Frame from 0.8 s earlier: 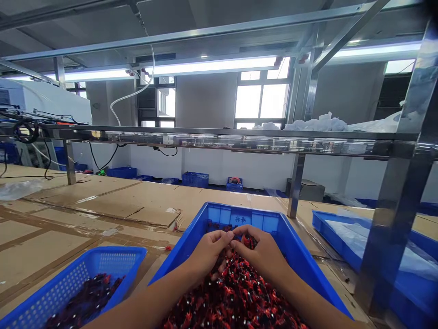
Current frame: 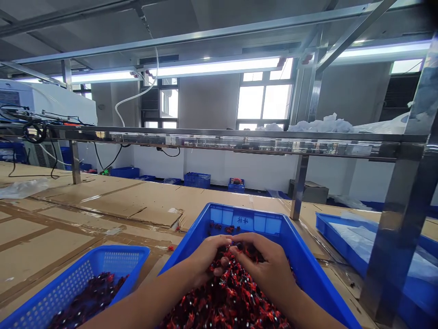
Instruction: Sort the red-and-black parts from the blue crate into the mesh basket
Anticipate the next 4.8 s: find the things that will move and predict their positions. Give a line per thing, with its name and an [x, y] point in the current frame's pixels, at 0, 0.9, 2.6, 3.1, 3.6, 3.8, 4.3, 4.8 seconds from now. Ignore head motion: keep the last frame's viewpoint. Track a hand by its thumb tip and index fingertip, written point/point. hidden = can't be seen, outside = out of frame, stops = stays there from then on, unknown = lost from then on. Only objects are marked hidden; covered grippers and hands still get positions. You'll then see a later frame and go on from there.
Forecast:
handful of red-and-black parts: [220, 260] [225, 268] hidden hidden hidden hidden hidden [232, 261]
small bunch of red-and-black parts: hidden hidden [242, 241] [91, 279] hidden hidden hidden hidden
left hand: [232, 239]/[234, 243] [227, 226]/[235, 250] [245, 278]/[243, 275] unknown
right hand: [236, 250]/[231, 241] [231, 260]/[221, 244] [237, 240]/[235, 239] [86, 293]/[93, 296] [171, 241]/[171, 234] [229, 242]/[223, 232] [237, 254]/[227, 238] [246, 248]/[242, 238]

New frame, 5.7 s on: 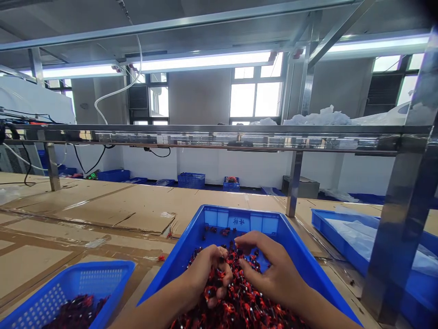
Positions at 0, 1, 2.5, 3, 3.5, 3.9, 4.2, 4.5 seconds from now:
handful of red-and-black parts: [215, 277] [217, 284] [219, 272] [214, 267] [214, 275] [218, 281] [213, 277] [215, 283]
small bunch of red-and-black parts: hidden hidden hidden hidden hidden [238, 260] [256, 249] hidden
left hand: [225, 250]/[231, 257] [222, 235]/[224, 290] [229, 238]/[238, 253] [225, 232]/[227, 233] [227, 240]/[234, 245] [235, 256]/[244, 245] [212, 227]/[235, 254] [211, 230]/[235, 261]
right hand: [247, 261]/[237, 244] [238, 273]/[224, 257] [240, 266]/[240, 257] [242, 264]/[239, 253] [251, 232]/[251, 244] [240, 266]/[232, 255] [247, 250]/[247, 251] [239, 246]/[248, 261]

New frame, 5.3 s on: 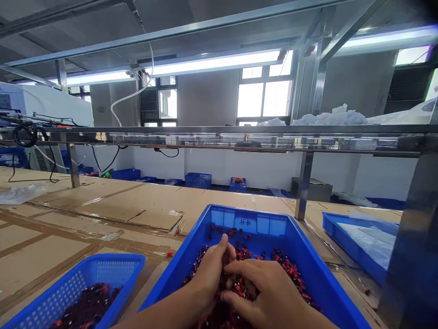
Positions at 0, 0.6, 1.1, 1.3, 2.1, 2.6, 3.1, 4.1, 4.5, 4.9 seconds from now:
handful of red-and-black parts: [225, 279] [225, 293] [221, 281] [220, 278] [226, 281] [225, 283] hidden hidden hidden hidden
small bunch of red-and-black parts: hidden hidden [238, 271] [266, 253] [264, 257] [263, 259] [272, 263] [261, 261] [254, 263] [258, 262]
left hand: [228, 230]/[235, 259] [230, 234]/[246, 274] [220, 233]/[234, 263] [219, 230]/[238, 261] [227, 234]/[246, 262] [234, 275]/[245, 268] [242, 256]/[240, 263] [227, 236]/[240, 254] [245, 251]/[245, 263] [238, 241]/[243, 263]
right hand: [230, 298]/[223, 276] [238, 289]/[225, 284] [242, 278]/[237, 271] [263, 238]/[262, 254] [230, 286]/[231, 298] [258, 253]/[254, 257] [264, 250]/[266, 266] [249, 255]/[241, 245] [250, 262]/[240, 254] [249, 263]/[238, 254]

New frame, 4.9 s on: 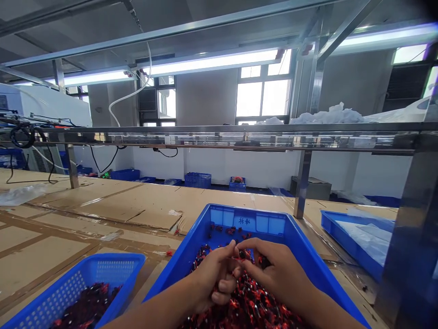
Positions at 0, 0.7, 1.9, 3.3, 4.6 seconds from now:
small bunch of red-and-black parts: [256, 260] hidden [254, 259] [263, 253] [141, 276]
left hand: [236, 239]/[241, 261] [210, 228]/[233, 243] [241, 253]/[241, 247] [256, 276]/[252, 246] outside
right hand: [247, 260]/[236, 252] [223, 300]/[215, 290] [248, 258]/[239, 249] [251, 249]/[247, 240] [124, 290]/[141, 291]

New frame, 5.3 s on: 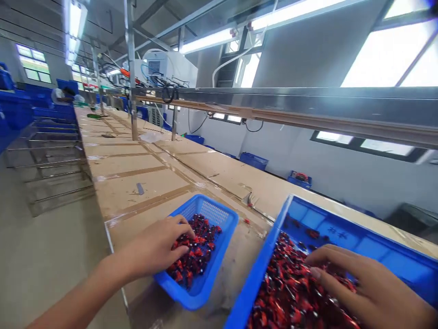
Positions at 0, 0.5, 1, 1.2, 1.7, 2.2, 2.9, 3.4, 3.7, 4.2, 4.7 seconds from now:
large handful of red-and-black parts: hidden hidden hidden [374, 295] [370, 276] [372, 287] [376, 292] [367, 278] [362, 272] [368, 267] [375, 261]
left hand: [188, 247]/[195, 240] [417, 307]/[386, 291] [395, 261]/[372, 279] [383, 252]/[365, 273] [372, 265]/[409, 307] [371, 266]/[384, 291] [389, 271]/[401, 298] [364, 246]/[393, 282] [367, 239]/[383, 271] [377, 243]/[388, 284] [409, 274]/[403, 271]
right hand: [311, 270]/[303, 263] [348, 298]/[341, 293] outside outside [371, 271]/[366, 265] [372, 282]/[373, 279] [400, 293]/[414, 294] [427, 288]/[437, 274] [402, 260]/[382, 257] [415, 271]/[410, 273] [435, 281]/[425, 268]

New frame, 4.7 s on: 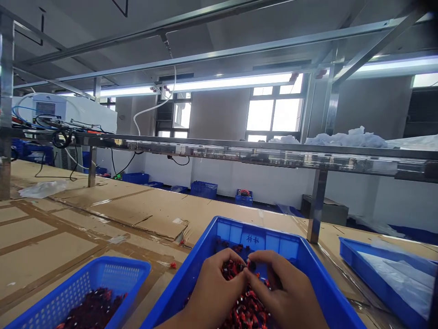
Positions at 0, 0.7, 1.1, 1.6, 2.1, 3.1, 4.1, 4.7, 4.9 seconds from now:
large handful of red-and-black parts: [232, 271] [236, 275] [235, 273] [236, 279] [236, 281] [232, 288] stops
small bunch of red-and-black parts: hidden [265, 283] [266, 283] [267, 283] [267, 284] [282, 272] [265, 279] [273, 273] [279, 275]
left hand: [247, 271]/[247, 270] [242, 276]/[251, 269] [246, 273]/[249, 258] [248, 284]/[247, 253] [248, 289]/[251, 289] [240, 258]/[243, 289] [233, 257]/[240, 276] [235, 254]/[240, 285] [235, 255]/[247, 276]
right hand: [251, 271]/[249, 262] [253, 265]/[253, 273] [248, 255]/[259, 276] [237, 284]/[233, 275] [246, 282]/[246, 280] [269, 242]/[268, 265] [245, 272]/[240, 272] [250, 268]/[249, 261] [269, 243]/[267, 264]

